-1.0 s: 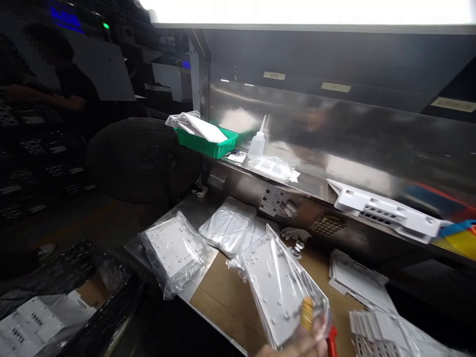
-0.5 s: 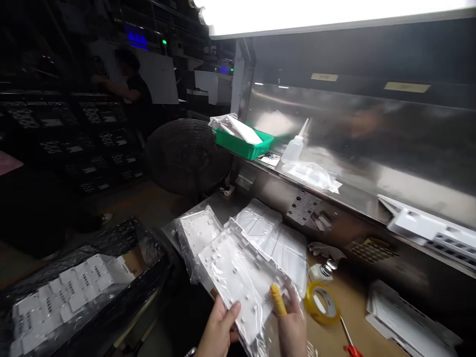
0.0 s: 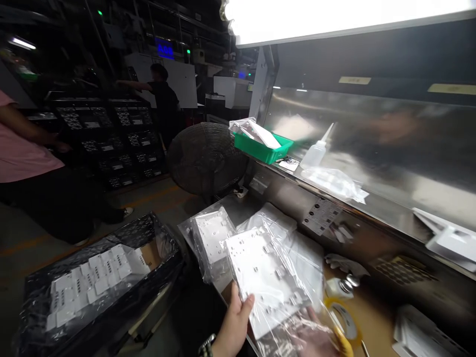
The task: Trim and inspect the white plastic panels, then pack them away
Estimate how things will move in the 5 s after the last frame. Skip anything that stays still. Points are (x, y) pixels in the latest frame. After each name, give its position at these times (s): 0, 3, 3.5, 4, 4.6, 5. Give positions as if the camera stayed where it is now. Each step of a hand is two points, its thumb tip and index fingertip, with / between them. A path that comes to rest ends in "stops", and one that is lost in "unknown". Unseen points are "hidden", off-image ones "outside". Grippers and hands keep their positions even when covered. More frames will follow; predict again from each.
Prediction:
white panel in clear bag: (264, 278) (222, 234) stops
white plastic Huawei panel: hidden hidden outside (411, 355) outside (366, 328)
left hand: (252, 292)/(242, 273) outside/(410, 328) unknown

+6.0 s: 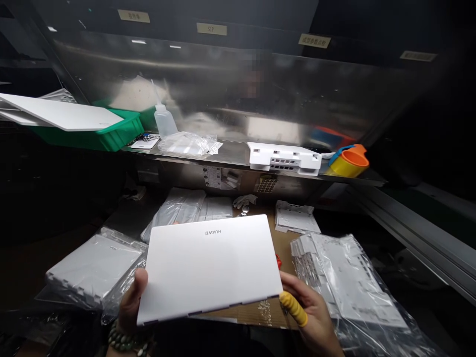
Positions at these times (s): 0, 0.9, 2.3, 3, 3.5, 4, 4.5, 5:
white plastic Huawei panel: (210, 268) (231, 267) (161, 270) (163, 244) (177, 242) (170, 256) (163, 269) (164, 299)
left hand: (143, 262)/(174, 250) (193, 278)/(197, 276) (127, 283)/(134, 256) (134, 256)/(133, 224) (156, 252)/(142, 223) (112, 285)/(123, 240) (94, 306)/(110, 251) (99, 340)/(118, 271)
right hand: (278, 296)/(271, 268) (286, 274)/(281, 262) (247, 217)/(246, 212) (219, 229)/(215, 226) (170, 287)/(164, 286) (240, 241)/(236, 238) (236, 257)/(229, 254) (224, 226)/(219, 225)

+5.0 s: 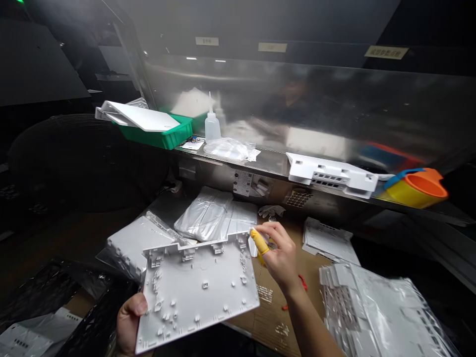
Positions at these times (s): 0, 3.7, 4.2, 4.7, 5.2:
white plastic Huawei panel: (198, 290) outside outside (196, 314) (282, 287)
left hand: (148, 309)/(165, 253) outside unknown

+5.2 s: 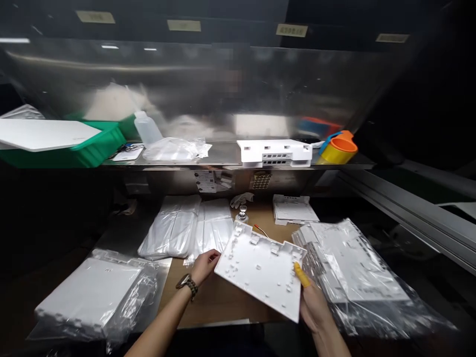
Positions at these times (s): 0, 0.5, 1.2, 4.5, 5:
white plastic Huawei panel: (262, 269) (285, 266) (236, 255) hidden hidden
left hand: (222, 254)/(223, 259) (219, 247)/(218, 244) (214, 239)/(215, 235) unknown
right hand: (293, 266)/(283, 261) (324, 274)/(318, 263) (243, 265)/(245, 255) outside outside

